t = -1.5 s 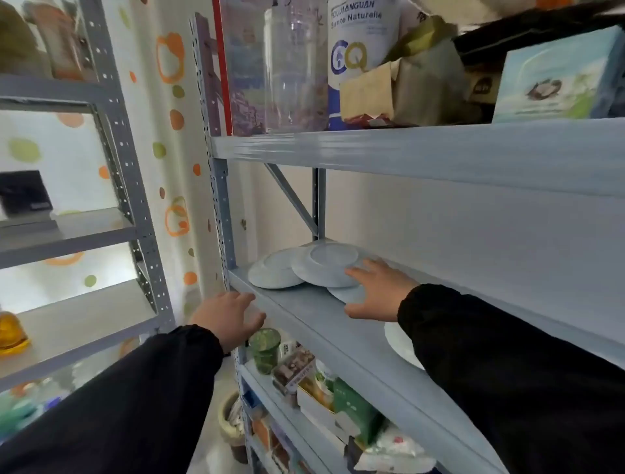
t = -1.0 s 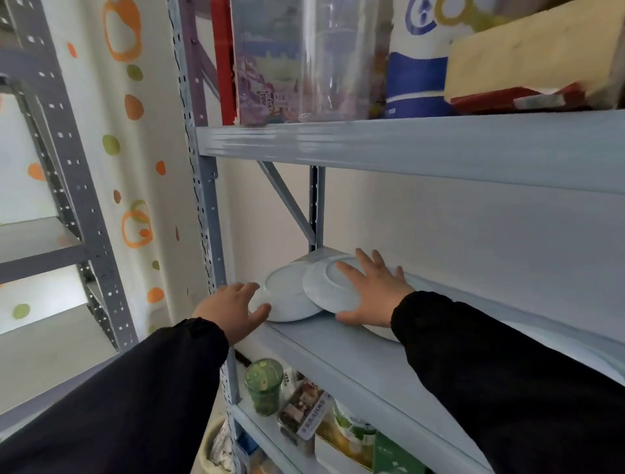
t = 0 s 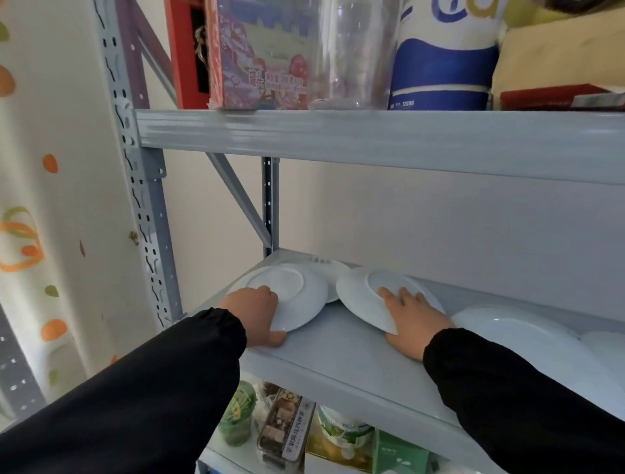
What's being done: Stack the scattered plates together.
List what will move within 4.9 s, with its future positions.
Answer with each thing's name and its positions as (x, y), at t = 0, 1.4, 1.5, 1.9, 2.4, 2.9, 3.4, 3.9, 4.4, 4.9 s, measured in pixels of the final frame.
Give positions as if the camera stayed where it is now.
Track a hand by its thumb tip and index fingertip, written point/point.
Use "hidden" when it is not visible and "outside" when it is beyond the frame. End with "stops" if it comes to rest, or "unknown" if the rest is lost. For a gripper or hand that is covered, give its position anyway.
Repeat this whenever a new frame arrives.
white ceramic plate: (279, 296) (293, 276) stops
white ceramic plate: (387, 298) (391, 300) (392, 299) (393, 298) (389, 298) (398, 301) (397, 280) (358, 219) (309, 272) (310, 272)
left hand: (285, 329)/(263, 308) (260, 282)/(253, 268) (263, 282)/(255, 270) (265, 284)/(254, 284) (270, 283)/(251, 267) (269, 283)/(251, 267) (268, 283)/(251, 267) (268, 284)/(252, 267) stops
right hand: (388, 328)/(382, 287) (375, 331)/(388, 291) (375, 330)/(388, 291) (393, 324)/(396, 288) (390, 323)/(389, 286) (382, 324)/(376, 291) (428, 305)/(402, 271) (396, 218)/(392, 190) (350, 277)/(351, 248) (355, 272)/(351, 257)

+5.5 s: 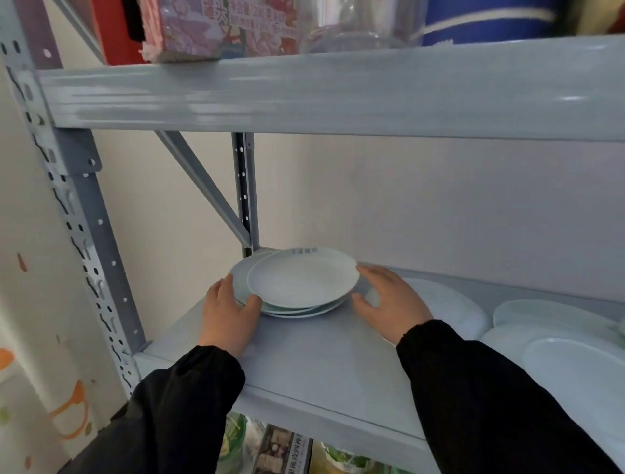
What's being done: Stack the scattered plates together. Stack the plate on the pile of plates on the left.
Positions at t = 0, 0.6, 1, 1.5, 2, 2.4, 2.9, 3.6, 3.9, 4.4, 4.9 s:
white ceramic plate: (571, 381) (571, 381) outside outside (441, 269) (279, 243) (265, 272) (270, 272) stops
white ceramic plate: (435, 309) (435, 309) (435, 309) (435, 309) (435, 309) (435, 309) (435, 309) (435, 309) (435, 309) (431, 314) (425, 329)
left hand: (254, 296)/(239, 278) (355, 306)/(351, 264) outside outside/(623, 436) (389, 278)/(400, 277) (250, 264)/(254, 251) (243, 287)/(227, 288) (297, 289)/(282, 244) (383, 322)/(381, 274) (469, 352)/(453, 304) (470, 378)/(443, 316)
right hand: (354, 293)/(358, 263) (435, 327)/(428, 290) (586, 326)/(567, 295) outside (573, 245)/(560, 219) (405, 297)/(397, 274) (394, 310)/(382, 288) (394, 316)/(387, 283) (433, 333)/(426, 289) (552, 373)/(544, 337) (557, 372)/(539, 336)

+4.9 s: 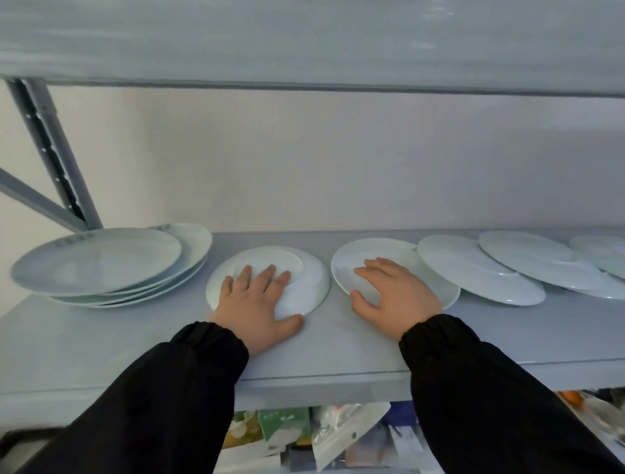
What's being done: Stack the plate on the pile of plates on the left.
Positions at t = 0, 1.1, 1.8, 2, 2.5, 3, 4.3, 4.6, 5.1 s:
white ceramic plate: (268, 283) (358, 248) (373, 263) (379, 264) (370, 270) (299, 269) (291, 271) stops
white ceramic plate: (394, 275) (394, 275) (394, 275) (394, 275) (390, 279) (322, 272) (331, 286) stops
white ceramic plate: (539, 258) (539, 258) (539, 258) (539, 258) (539, 258) (539, 258) (539, 258) (539, 269) (519, 250)
left hand: (300, 315)/(285, 268) (318, 261)/(359, 216) (357, 270)/(344, 251) (367, 276)/(347, 258) (339, 293)/(340, 275) (270, 294)/(265, 276) (454, 311)/(426, 286) (458, 314)/(428, 292) (443, 323)/(427, 300)
right hand: (356, 292)/(355, 267) (470, 281)/(448, 247) (497, 266)/(485, 232) (496, 266)/(484, 232) (495, 266)/(482, 233) (491, 269)/(480, 234) (557, 296)/(561, 251) (566, 295)/(560, 265) (580, 284)/(560, 246)

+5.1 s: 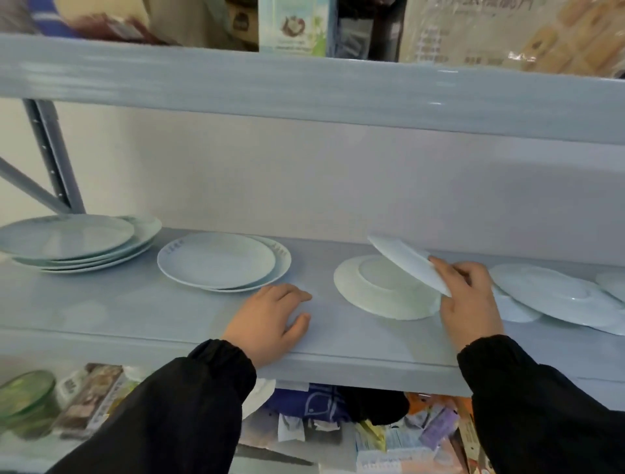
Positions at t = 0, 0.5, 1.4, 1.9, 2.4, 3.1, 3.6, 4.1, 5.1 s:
white ceramic plate: (412, 264) (268, 230) (250, 253) (244, 255) (251, 255) stops
white ceramic plate: (386, 286) (386, 286) (386, 286) (386, 286) (386, 286) (386, 286) (388, 286) (393, 289) (316, 241)
left hand: (306, 313)/(309, 296) (163, 282)/(159, 252) (162, 288)/(150, 254) (164, 293)/(155, 256) (211, 310)/(231, 276) (378, 311)/(376, 272) (399, 316)/(387, 277) (406, 318)/(390, 280) (286, 252)/(292, 239)
right hand: (450, 297)/(433, 260) (297, 239)/(307, 217) (277, 260)/(277, 239) (275, 262)/(280, 247) (296, 292)/(306, 265) (428, 304)/(437, 273) (422, 313)/(426, 275) (429, 310)/(439, 267) (413, 252)/(403, 237)

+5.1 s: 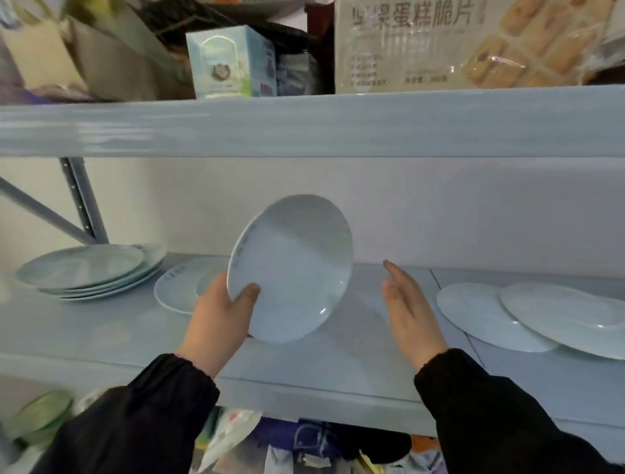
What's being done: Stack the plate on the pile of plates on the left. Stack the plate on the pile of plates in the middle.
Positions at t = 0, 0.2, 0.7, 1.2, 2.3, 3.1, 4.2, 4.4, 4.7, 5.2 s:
white ceramic plate: (290, 268) (239, 244) (195, 252) (205, 274) stops
white ceramic plate: (571, 318) (571, 318) (571, 318) (571, 318) (571, 318) (571, 318) (562, 316) (559, 313) (574, 300) (400, 263)
left hand: (253, 281)/(257, 268) (205, 261)/(200, 238) (161, 268)/(168, 251) (161, 284)/(150, 265) (167, 263)/(157, 240) (389, 319)/(386, 275) (562, 336)/(587, 300) (550, 327)/(580, 295) (536, 307)/(570, 280) (387, 268)/(376, 255)
right hand: (387, 278)/(385, 259) (338, 282)/(342, 260) (306, 271)/(315, 254) (307, 273)/(314, 255) (313, 279)/(319, 259) (452, 329)/(459, 284) outside outside outside (571, 332)/(595, 280)

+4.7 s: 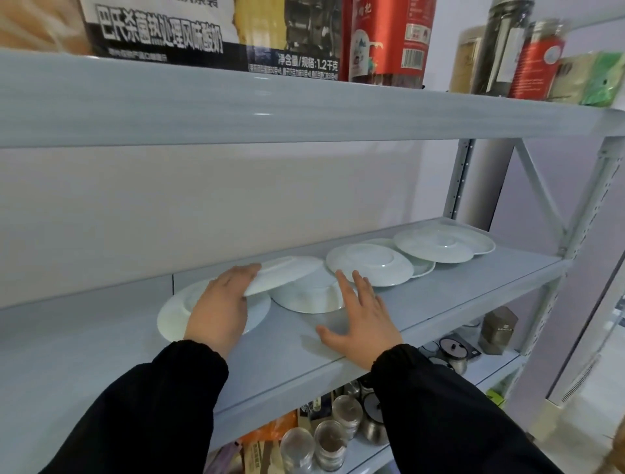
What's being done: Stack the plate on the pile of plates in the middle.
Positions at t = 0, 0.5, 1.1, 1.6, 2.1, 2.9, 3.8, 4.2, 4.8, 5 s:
white ceramic plate: (273, 275) (100, 286) (103, 333) stops
white ceramic plate: (210, 308) (210, 308) (210, 308) (218, 310) (214, 321) (132, 429) (133, 319) (133, 323) (124, 325) (116, 327)
left hand: (230, 296)/(253, 262) (42, 306)/(34, 290) (18, 361)/(19, 328) (30, 368)/(14, 345) (9, 390)/outside outside outside outside outside outside
right hand: (319, 326)/(342, 268) (247, 313)/(267, 257) (217, 334)/(226, 281) (215, 346)/(218, 301) (200, 371)/(222, 328) outside/(141, 429) (144, 327)/(149, 316) (149, 326)/(168, 293) (144, 330)/(137, 309) (136, 330)/(123, 316)

